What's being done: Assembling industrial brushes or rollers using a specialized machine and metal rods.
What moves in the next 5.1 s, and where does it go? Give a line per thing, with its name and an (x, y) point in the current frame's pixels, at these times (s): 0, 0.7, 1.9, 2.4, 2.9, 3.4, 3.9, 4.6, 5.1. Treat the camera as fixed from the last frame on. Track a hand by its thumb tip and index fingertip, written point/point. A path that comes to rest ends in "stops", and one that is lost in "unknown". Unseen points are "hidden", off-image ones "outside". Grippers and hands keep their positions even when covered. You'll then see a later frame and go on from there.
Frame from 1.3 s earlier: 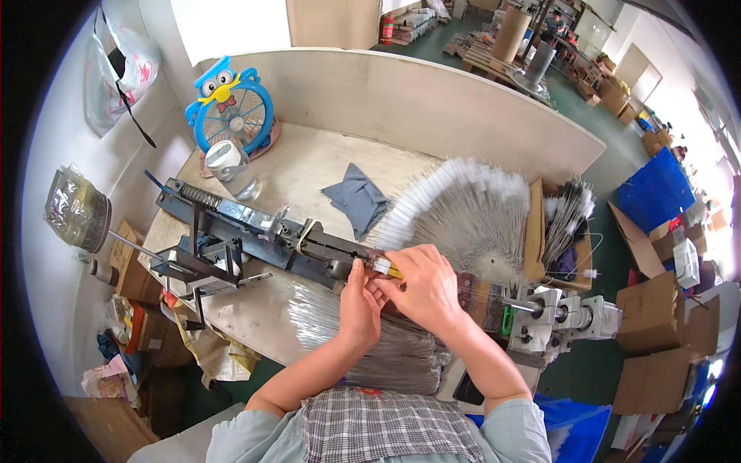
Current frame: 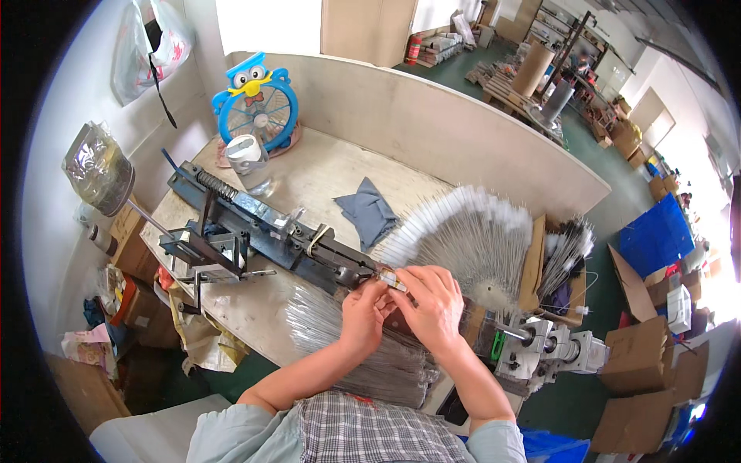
white-wrapped clamp lever: hidden hidden hidden (371, 308) (371, 308) (371, 311) (348, 289) stops
wire brush with white bristles: (389, 279) (385, 275) (410, 283) (441, 297) (441, 297) (441, 297) (441, 297) (452, 291) hidden
V-shaped folded metal wire: hidden hidden hidden hidden hidden hidden (533, 257) (449, 263) (455, 260)
left hand: (378, 283)/(383, 280) (377, 281)/(381, 276) (359, 275)/(383, 275) (218, 291)/(230, 291) (205, 296)/(214, 294) (373, 283)/(391, 294) (423, 352)/(431, 350) (429, 280)/(428, 276) (431, 272)/(427, 274)
right hand: (398, 292)/(403, 274) (396, 292)/(397, 276) (421, 303)/(424, 294) (420, 351)/(419, 347) (437, 346)/(435, 340) (435, 349)/(432, 339) (535, 315)/(534, 304) (486, 309)/(487, 304) (484, 310)/(485, 306)

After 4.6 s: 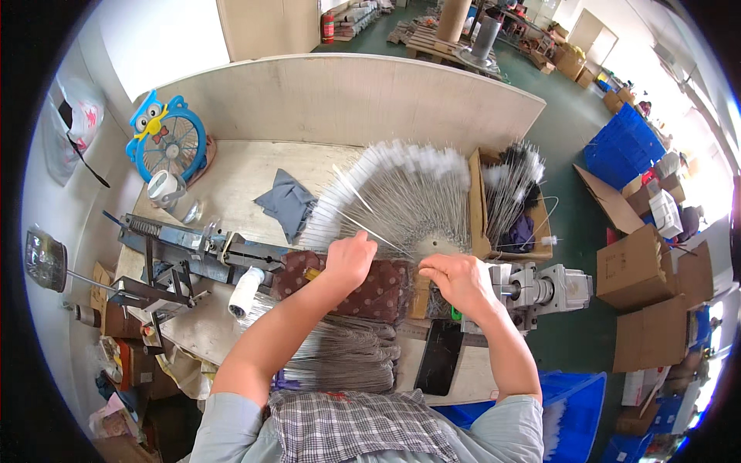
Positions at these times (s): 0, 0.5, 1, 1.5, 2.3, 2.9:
yellow bristle clip: (313, 274) (313, 274) (313, 274) (313, 274) (313, 274) (318, 301)
white-wrapped clamp lever: (245, 292) (245, 292) (245, 292) (245, 292) (292, 301) (296, 301)
V-shaped folded metal wire: (376, 231) (380, 226) (372, 225) (300, 265) (343, 274) (366, 274)
left hand: (367, 254)/(365, 250) (368, 245)/(365, 247) (347, 237)/(347, 237) (306, 322)/(308, 318) (306, 295)/(304, 289) (206, 303)/(215, 306)
right hand: (424, 271)/(426, 265) (421, 273)/(423, 267) (420, 277)/(421, 271) (309, 271)/(311, 268) (338, 285)/(336, 279) (327, 306)/(331, 297)

